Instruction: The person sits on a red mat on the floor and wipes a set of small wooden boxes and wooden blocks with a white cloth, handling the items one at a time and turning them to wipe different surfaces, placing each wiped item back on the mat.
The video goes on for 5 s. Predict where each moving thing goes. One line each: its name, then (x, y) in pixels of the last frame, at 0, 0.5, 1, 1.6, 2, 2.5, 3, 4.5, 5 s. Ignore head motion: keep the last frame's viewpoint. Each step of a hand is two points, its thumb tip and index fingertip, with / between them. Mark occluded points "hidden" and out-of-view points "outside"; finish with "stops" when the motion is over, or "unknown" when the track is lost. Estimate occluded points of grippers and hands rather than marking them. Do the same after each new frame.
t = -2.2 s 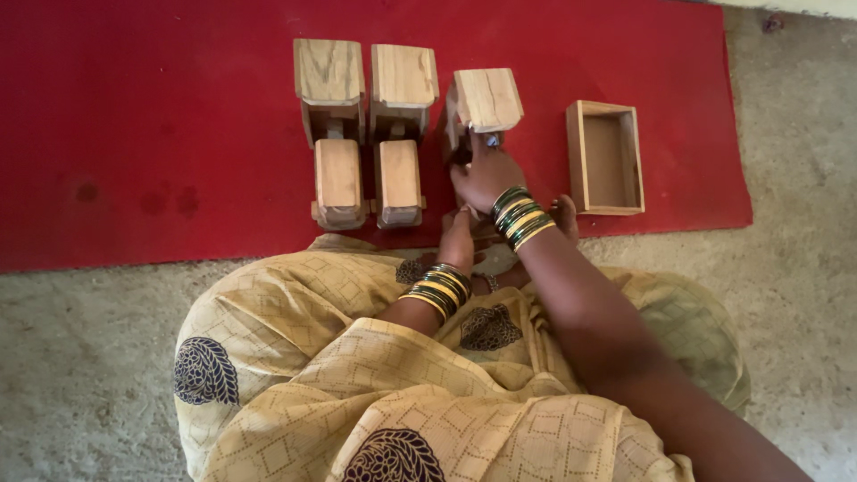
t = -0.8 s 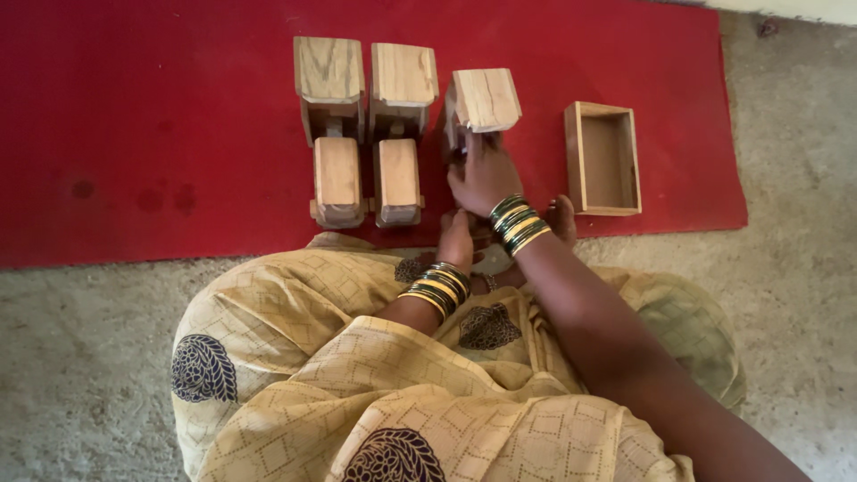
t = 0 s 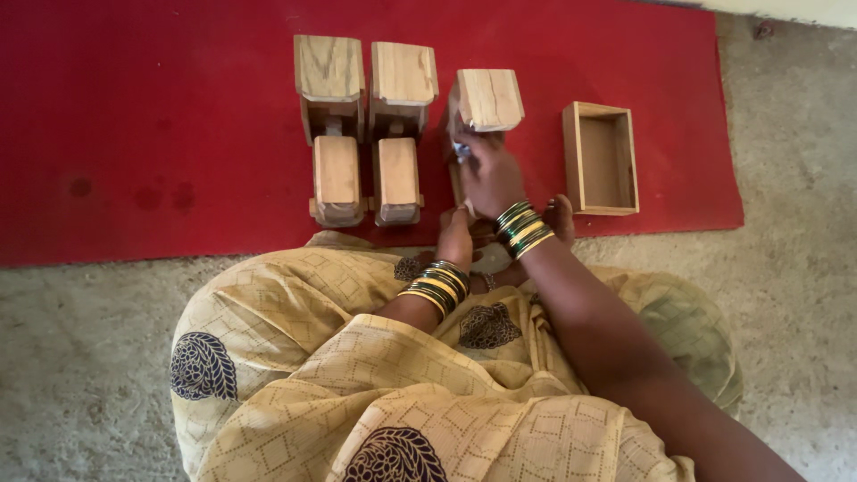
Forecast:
wooden toy truck: (482, 131) (483, 131) (483, 130) (483, 131) (483, 130) (483, 131) (483, 132) (483, 152) (483, 152)
white cloth: (463, 147) (465, 155) (449, 126) (450, 135) (448, 123) (451, 144) hidden (492, 231) (493, 231)
left hand: (462, 205)/(477, 213) (462, 206)/(476, 212) (456, 207)/(472, 214) (456, 205)/(476, 214) (447, 199)/(474, 211) (449, 194)/(472, 206) (444, 193)/(474, 199) (465, 196)/(468, 182) (469, 197)/(466, 181)
right hand: (463, 159)/(460, 135) (465, 161)/(458, 138) (446, 172)/(434, 142) (457, 168)/(441, 150) (450, 173)/(441, 130) (447, 175)/(449, 166) (455, 174)/(457, 169) (498, 239)/(476, 188) (496, 239)/(479, 186)

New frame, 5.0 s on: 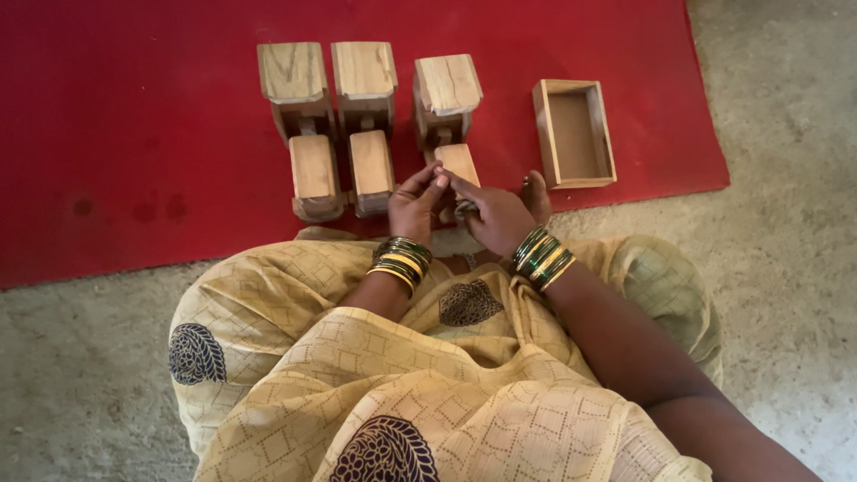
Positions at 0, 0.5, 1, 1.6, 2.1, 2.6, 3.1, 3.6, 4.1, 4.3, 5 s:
white cloth: (463, 208) (463, 207) (462, 209) (461, 210) hidden hidden hidden (484, 142) (473, 160) (473, 166) (449, 227)
left hand: (441, 180)/(438, 165) (441, 182)/(437, 161) (439, 181)/(435, 163) (438, 182)/(434, 168) (434, 186)/(430, 174) (430, 187)/(427, 177) (427, 188)/(426, 175) (462, 210)/(435, 169) (449, 211)/(431, 172) stops
right hand: (467, 215)/(443, 166) (462, 215)/(441, 160) (460, 216)/(438, 163) (463, 217)/(440, 170) (460, 218)/(440, 181) (466, 216)/(436, 182) (460, 220)/(436, 179) (482, 144)/(487, 128) (465, 165)/(464, 155) (468, 168)/(470, 162) (449, 227)/(453, 212)

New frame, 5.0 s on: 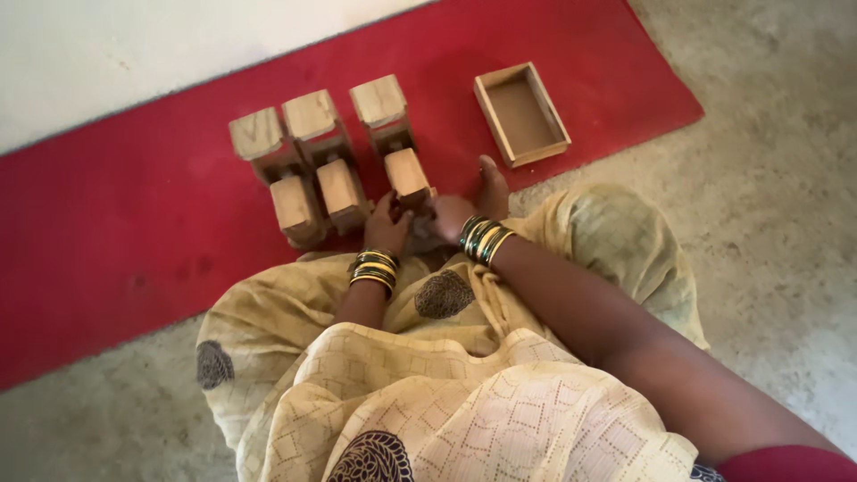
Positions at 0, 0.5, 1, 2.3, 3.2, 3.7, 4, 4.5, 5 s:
wooden toy truck: (394, 145) (395, 144) (395, 144) (393, 141) (395, 132) (397, 144) (395, 143) (397, 150) (393, 163)
white cloth: (423, 222) (430, 197) (440, 140) (434, 177) (387, 141) (413, 115) (418, 131) (433, 164) (436, 152)
left hand: (415, 207)/(397, 183) (425, 248)/(423, 228) (435, 249)/(426, 238) (403, 199)/(396, 190) (409, 203)/(408, 203) (410, 200)/(399, 200) (402, 190)/(386, 187) (417, 182)/(402, 185) (432, 200)/(427, 185)
right hand: (421, 222)/(425, 209) (441, 187)/(433, 183) (451, 138)/(448, 131) (445, 183)/(436, 168) (385, 154)/(386, 152) (405, 123)/(408, 104) (403, 122)/(422, 132) (414, 157)/(422, 155) (441, 148)/(438, 142)

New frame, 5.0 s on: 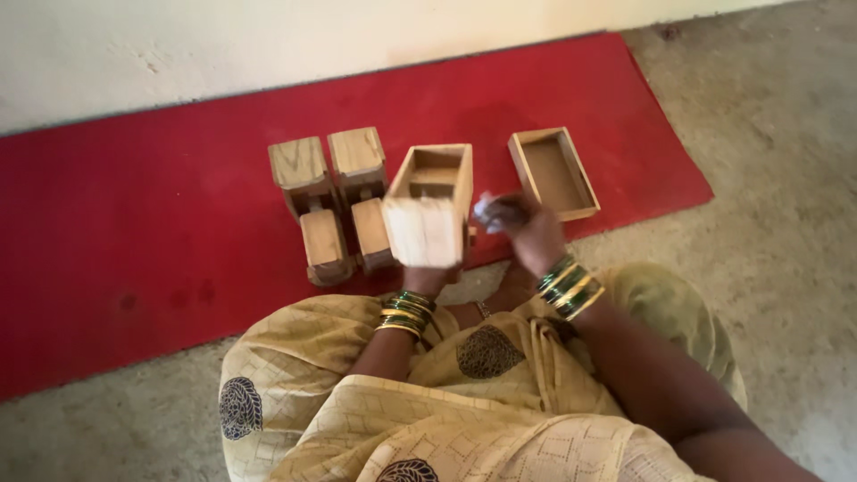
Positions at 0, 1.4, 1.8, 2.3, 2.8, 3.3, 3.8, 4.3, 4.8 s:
wooden toy truck: (430, 212) (473, 239) (487, 251) (482, 243) (499, 269) (445, 223) (429, 216) (426, 201) (426, 190)
white cloth: (489, 212) (522, 203) (522, 181) (503, 246) (528, 203) (513, 219) (501, 219) (457, 230) (465, 210)
left hand: (464, 254)/(459, 237) (450, 260)/(426, 210) (465, 269)/(449, 216) (460, 249)/(442, 212) (470, 252)/(466, 217) (475, 275)/(462, 250) (465, 254)/(433, 230) (445, 243)/(411, 205) (443, 233)/(418, 201)
right hand: (495, 209)/(492, 202) (528, 199)/(522, 193) (525, 193)/(517, 185) (518, 254)/(507, 257) (541, 205)/(527, 211) (508, 213)/(496, 210) (512, 214)/(496, 211) (457, 231)/(446, 227) (467, 211)/(460, 207)

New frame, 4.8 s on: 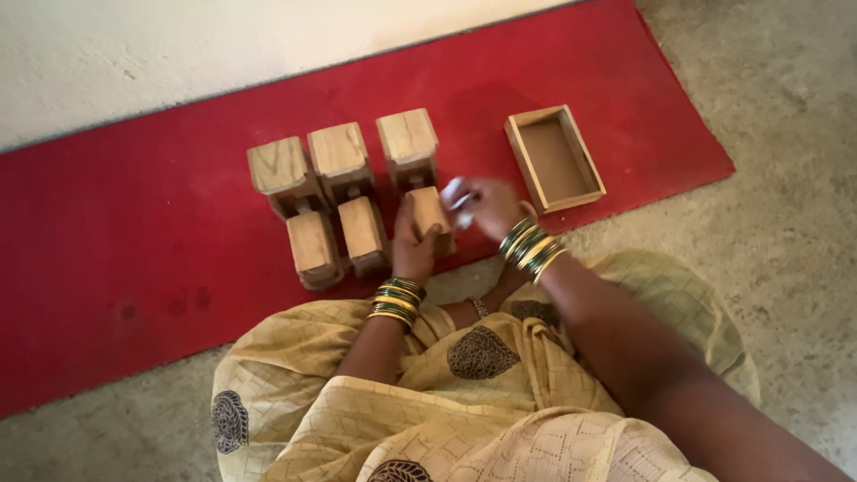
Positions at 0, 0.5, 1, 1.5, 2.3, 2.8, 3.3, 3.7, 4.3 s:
wooden toy truck: (416, 181) (415, 178) (406, 138) stops
shallow open wooden box: (554, 159) (553, 154) (436, 180) (429, 234) (403, 199) (442, 247) (508, 440) (456, 332) (370, 307)
white cloth: (457, 201) (442, 197) (424, 192) (405, 187) (438, 176) (432, 172) (455, 240) (425, 227) (341, 228)
left hand: (436, 226)/(408, 193) (430, 225)/(409, 194) (400, 212)/(413, 191) (402, 217)/(409, 201) (386, 191)/(372, 177) (407, 218)/(393, 199) (415, 299)/(394, 267) (368, 271)/(350, 238) (277, 268)/(285, 250)
right hand: (459, 201)/(451, 197) (526, 161)/(536, 168) (452, 261)/(438, 231) (435, 227)/(407, 198) (436, 205)/(433, 192) (448, 227)/(424, 194) (487, 311)/(454, 270) (554, 262)/(548, 222) (502, 240)/(504, 234)

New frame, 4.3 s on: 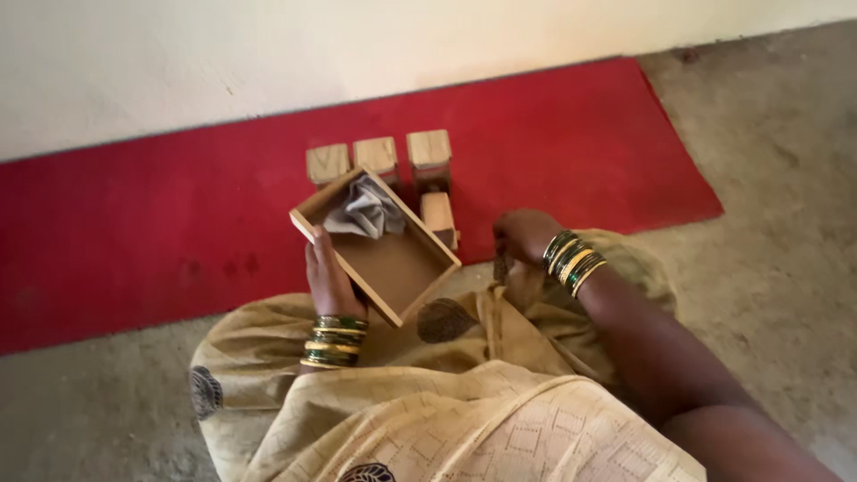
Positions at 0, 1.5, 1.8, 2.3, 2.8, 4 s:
shallow open wooden box: (375, 246) (405, 212) (392, 157) (381, 177) (380, 162) (405, 189)
white cloth: (366, 210) (407, 178) (419, 149) (408, 205) (418, 197) (471, 166)
left hand: (315, 228)/(322, 225) (370, 186)/(371, 180) (355, 137)/(338, 125) (341, 165)/(339, 154) (354, 167)/(336, 153) (367, 198)/(357, 204)
right hand: (499, 245)/(501, 242) (430, 213)/(420, 195) (426, 167)/(426, 159) (423, 207)/(428, 206) (433, 229)/(436, 215) (477, 205)/(459, 183)

